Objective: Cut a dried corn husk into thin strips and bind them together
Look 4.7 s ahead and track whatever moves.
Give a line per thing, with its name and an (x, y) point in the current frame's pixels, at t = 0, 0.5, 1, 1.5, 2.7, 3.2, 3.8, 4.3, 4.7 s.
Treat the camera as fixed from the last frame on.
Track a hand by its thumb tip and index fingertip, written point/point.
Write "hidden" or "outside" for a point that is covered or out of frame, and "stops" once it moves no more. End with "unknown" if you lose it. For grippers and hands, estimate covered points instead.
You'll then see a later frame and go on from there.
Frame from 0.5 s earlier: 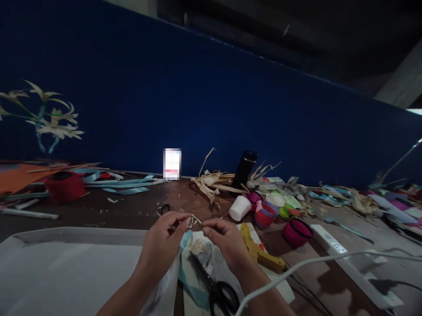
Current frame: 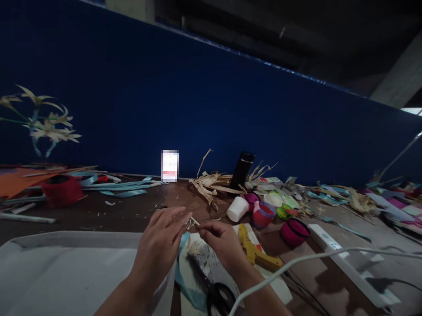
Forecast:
small bundle of thin corn husk strips: (193, 224) (192, 226) (192, 226) (193, 228) (189, 230) stops
left hand: (184, 227)/(192, 214) (184, 225)/(191, 214) (186, 223)/(185, 215) (188, 223)/(187, 222) (183, 223)/(182, 231) (183, 224)/(177, 235) (183, 223)/(177, 235) (182, 222)/(180, 230) (183, 223)/(180, 230)
right hand: (200, 232)/(197, 229) (200, 234)/(196, 230) (202, 234)/(197, 229) (200, 235)/(194, 230) (198, 239)/(193, 236) (196, 243)/(189, 240) (195, 244)/(189, 243) (199, 234)/(196, 234) (198, 239)/(193, 238)

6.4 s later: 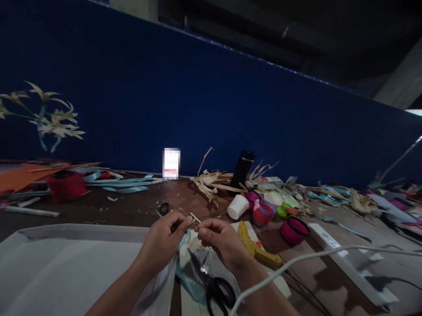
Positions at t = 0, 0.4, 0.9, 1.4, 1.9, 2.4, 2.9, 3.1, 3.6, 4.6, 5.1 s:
left hand: (190, 219)/(189, 230) (193, 223)/(190, 234) (193, 223)/(188, 234) (194, 223)/(191, 235) (196, 225)/(198, 223) (197, 226)/(196, 228) (197, 223)/(197, 227) (197, 224)/(195, 229) (195, 227)/(195, 229) (189, 224)/(192, 224) (186, 222)/(189, 222)
right hand: (200, 232)/(199, 231) (198, 232)/(197, 231) (199, 230)/(196, 217) (201, 227)/(198, 219) (203, 224)/(200, 217) (201, 225)/(198, 217) (201, 226)/(198, 218) (199, 227)/(196, 221) (198, 227)/(196, 222) (202, 231)/(201, 230) (201, 233)/(200, 232)

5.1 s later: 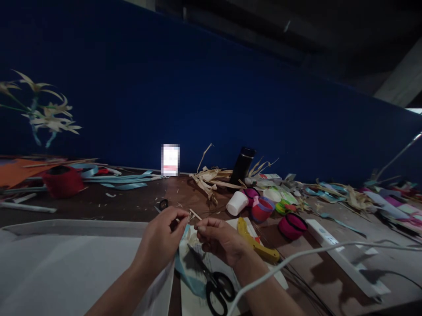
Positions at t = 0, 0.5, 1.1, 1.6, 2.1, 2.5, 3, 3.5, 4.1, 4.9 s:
left hand: (186, 218)/(189, 218) (188, 221)/(190, 221) (192, 226)/(195, 226) (191, 227)/(194, 227) (190, 227)/(193, 229) (190, 221)/(192, 224) (191, 220)/(193, 223) (190, 219)/(189, 205) (194, 221)/(193, 222) (186, 213)/(186, 211)
right hand: (200, 229)/(199, 228) (205, 224)/(204, 224) (202, 220)/(199, 215) (203, 219)/(199, 217) (203, 221)/(199, 218) (198, 223)/(196, 221) (197, 224)/(194, 222) (200, 220)/(198, 217) (201, 222)/(197, 213) (196, 233)/(193, 226)

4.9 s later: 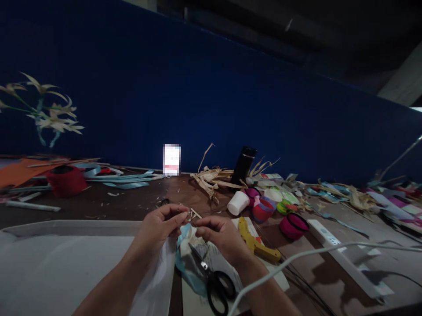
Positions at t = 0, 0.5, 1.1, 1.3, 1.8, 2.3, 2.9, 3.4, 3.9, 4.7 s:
left hand: (187, 212)/(187, 210) (188, 210)/(186, 210) (186, 208)/(185, 213) (187, 208)/(185, 213) (186, 208)/(185, 215) (187, 209)/(186, 211) (189, 210)/(189, 213) (190, 211)/(188, 213) (191, 211)/(189, 213) (193, 214)/(193, 218)
right hand: (197, 232)/(194, 225) (200, 226)/(195, 221) (198, 227)/(195, 222) (198, 227)/(194, 223) (198, 227)/(196, 227) (197, 227)/(194, 224) (198, 227)/(198, 225) (198, 227)/(198, 224) (196, 227)/(198, 224) (197, 223)/(199, 228)

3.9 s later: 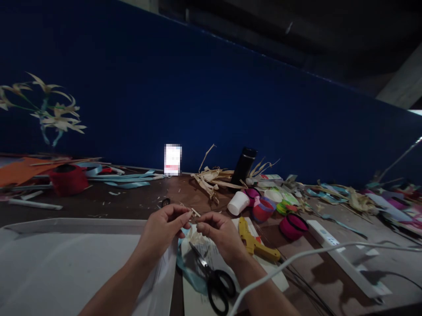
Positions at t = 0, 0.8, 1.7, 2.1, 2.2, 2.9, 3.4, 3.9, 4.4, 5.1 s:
left hand: (193, 210)/(190, 212) (195, 213)/(194, 217) (193, 218)/(193, 223) (191, 212)/(192, 217) (191, 212)/(192, 215) (190, 210)/(191, 215) (190, 208)/(191, 216) (191, 213)/(192, 215) (183, 204)/(188, 208) (186, 213)/(188, 215)

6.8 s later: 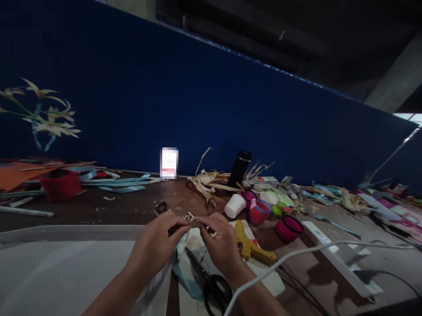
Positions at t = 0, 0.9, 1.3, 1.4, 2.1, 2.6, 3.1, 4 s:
left hand: (188, 226)/(188, 228) (183, 214)/(177, 238) (182, 214)/(177, 233) (182, 214)/(178, 232) (185, 222)/(187, 226) (190, 224)/(191, 225) (193, 226)/(197, 226) (191, 224)/(194, 223)
right hand: (203, 226)/(195, 219) (193, 231)/(190, 226) (192, 234)/(188, 228) (193, 233)/(188, 228) (195, 228)/(193, 222) (197, 224)/(196, 221) stops

